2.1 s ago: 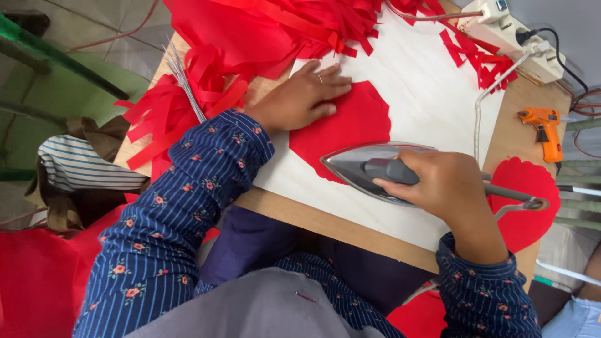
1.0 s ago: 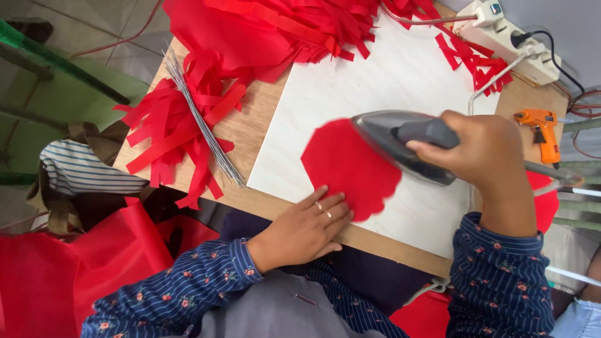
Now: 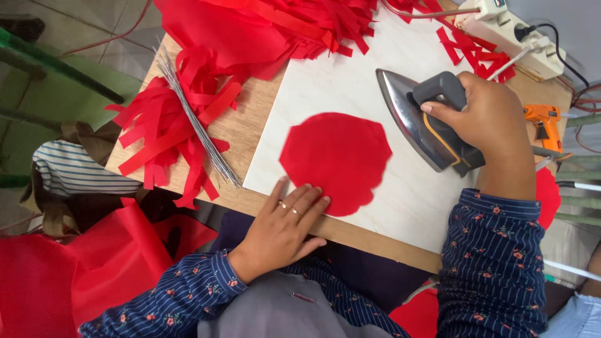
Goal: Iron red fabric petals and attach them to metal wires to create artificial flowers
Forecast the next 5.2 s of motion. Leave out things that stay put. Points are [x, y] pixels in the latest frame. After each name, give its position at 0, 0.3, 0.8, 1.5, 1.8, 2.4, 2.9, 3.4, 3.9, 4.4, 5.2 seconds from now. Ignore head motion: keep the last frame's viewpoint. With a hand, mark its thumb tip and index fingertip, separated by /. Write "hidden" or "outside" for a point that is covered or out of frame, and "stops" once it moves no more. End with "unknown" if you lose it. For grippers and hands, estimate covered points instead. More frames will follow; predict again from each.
red fabric petal: [335, 162] [328, 159] [333, 162] [333, 162] [339, 189] [322, 259] [333, 272] outside [291, 210] [291, 194] [430, 334]
red fabric petal: hidden hidden hidden hidden hidden [300, 206] [290, 209] [287, 199] [278, 161] [287, 191] outside
left hand: [328, 241]/[328, 198] [323, 222]/[320, 192] [299, 185]/[295, 164] [296, 160]/[285, 147] [331, 221]/[317, 183] [279, 208]/[291, 210] [269, 208]/[277, 193] [252, 184]/[265, 185] [250, 176]/[265, 191] [268, 188]/[276, 188] [388, 332]/[405, 316]
right hand: [424, 106]/[455, 103] [438, 116]/[458, 87] [438, 123]/[467, 88] [438, 166]/[481, 142] [322, 250]/[342, 220] [346, 298]/[334, 295] [351, 239]/[351, 229] [377, 336]/outside [304, 185]/[300, 172] [301, 160]/[298, 129] outside

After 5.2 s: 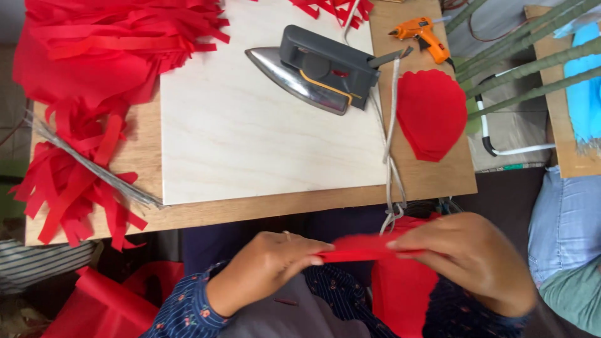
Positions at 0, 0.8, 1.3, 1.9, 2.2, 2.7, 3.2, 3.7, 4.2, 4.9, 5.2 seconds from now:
red fabric petal: [364, 249] [457, 77] [419, 115] [419, 115] [419, 115] [419, 115] [419, 115] [419, 115] [419, 115] hidden hidden
red fabric petal: [364, 251] [457, 79] hidden hidden hidden hidden hidden hidden hidden hidden hidden
bunch of red strips and metal wires: [77, 171] [77, 171] [77, 171] [77, 171] [83, 169] [114, 167] [117, 160] [58, 222] [494, 128] [435, 102] [427, 115]
left hand: [319, 263]/[329, 243] [237, 219]/[242, 195] [150, 207]/[146, 192] [45, 167]/[16, 148] [92, 164]/[26, 144] [140, 170]/[81, 169] [118, 169]/[106, 171] [61, 234]/[64, 215] [497, 113]/[498, 119] [463, 104]/[420, 78] [531, 103]/[465, 80]
right hand: [412, 252]/[393, 239] [473, 111]/[467, 98] [435, 151]/[445, 126] [129, 189]/[131, 172] [124, 189]/[119, 171] [180, 167]/[158, 153] [198, 175]/[176, 160] [268, 198]/[249, 179] [506, 259]/[511, 238] [490, 224]/[496, 207] [493, 226]/[499, 210]

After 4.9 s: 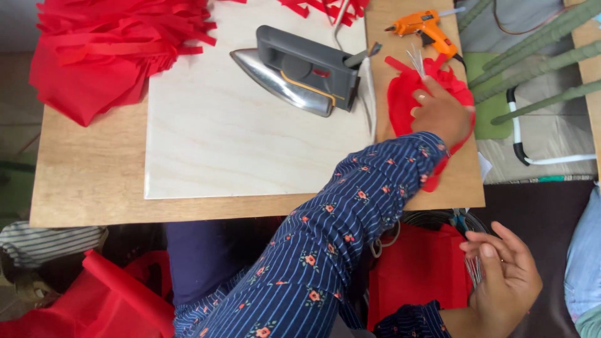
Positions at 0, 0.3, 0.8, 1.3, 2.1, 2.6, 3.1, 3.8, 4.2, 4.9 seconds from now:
bunch of red strips and metal wires: [437, 103] [427, 116] stops
bunch of curled red fabric strips: hidden hidden hidden hidden [222, 276] [106, 160] [87, 130] [97, 131] [103, 156] [76, 149]
stack of large red fabric petals: hidden hidden hidden hidden [189, 287] [83, 165] [82, 155] [75, 180] outside outside
bundle of thin metal wires: hidden hidden hidden hidden hidden [208, 209] [168, 214] [171, 231] [101, 279] [92, 304]
left hand: [469, 105]/[422, 77] [529, 105]/[465, 78] [155, 250]/[202, 260] [182, 266]/[200, 272] [190, 285]/[198, 264] [81, 198]/[70, 176] [66, 165]/[38, 157] [72, 188]/[57, 176] outside outside
right hand: [486, 244]/[496, 225] [486, 247]/[496, 230] [338, 311]/[323, 301] [297, 263]/[291, 252] [213, 280]/[218, 262] [138, 183]/[126, 167] [90, 166]/[97, 156] [46, 150]/[91, 122] [100, 159]/[111, 143] [190, 50]/[171, 23]

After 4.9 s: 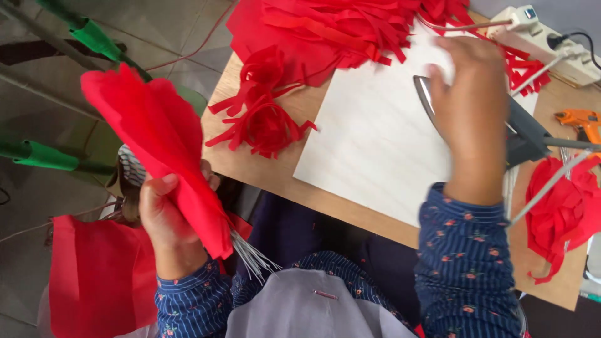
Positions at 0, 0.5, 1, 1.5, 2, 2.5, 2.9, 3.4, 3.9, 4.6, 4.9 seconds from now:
gray clothes iron: [498, 127] [503, 109] [560, 70] [550, 76] stops
stack of large red fabric petals: [164, 150] [336, 141] [332, 140] [375, 139] [400, 146] [397, 145] [407, 148] [412, 144] [413, 145] [419, 149] [424, 159]
bundle of thin metal wires: [249, 255] [334, 263] [339, 254] [365, 248] [385, 245] [417, 247] [415, 224] [384, 176] [374, 200] [359, 191] [256, 96]
left hand: [176, 184]/[175, 149] [318, 163]/[319, 128] [317, 159]/[317, 132] [354, 154]/[352, 130] [380, 159]/[369, 134] [367, 152]/[385, 145] [393, 139]/[376, 132] [372, 150]/[370, 143] [383, 203]/[364, 187] [350, 233]/[356, 243] [249, 183]/[247, 200]
right hand: [427, 71]/[429, 44] [519, 93]/[536, 72] [580, 89]/[599, 78] [549, 99]/[582, 88] [465, 173]/[496, 144] [402, 180]/[407, 168] [419, 176]/[413, 174] [421, 170]/[419, 166] [396, 172]/[405, 166] [397, 172]/[407, 162] [414, 181]/[422, 165]

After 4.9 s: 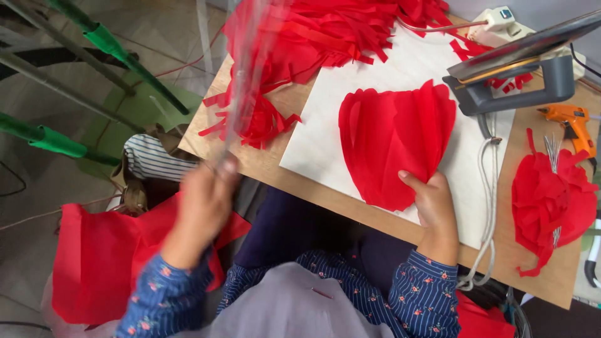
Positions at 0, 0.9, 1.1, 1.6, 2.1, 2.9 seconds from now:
stack of large red fabric petals: [397, 143] [405, 133] stops
bundle of thin metal wires: [242, 84] [310, 55] [394, 73] [383, 59] [358, 87] [329, 121]
left hand: [235, 164]/[234, 181] [310, 114]/[311, 138] [352, 134]/[352, 142] [352, 126]/[344, 136] [342, 155]/[330, 89] [338, 154]/[322, 102]
right hand: [396, 170]/[404, 155] [391, 173]/[448, 109] [353, 135]/[412, 23] [337, 64]/[328, 75] [335, 82]/[334, 108] [299, 106]/[308, 139]

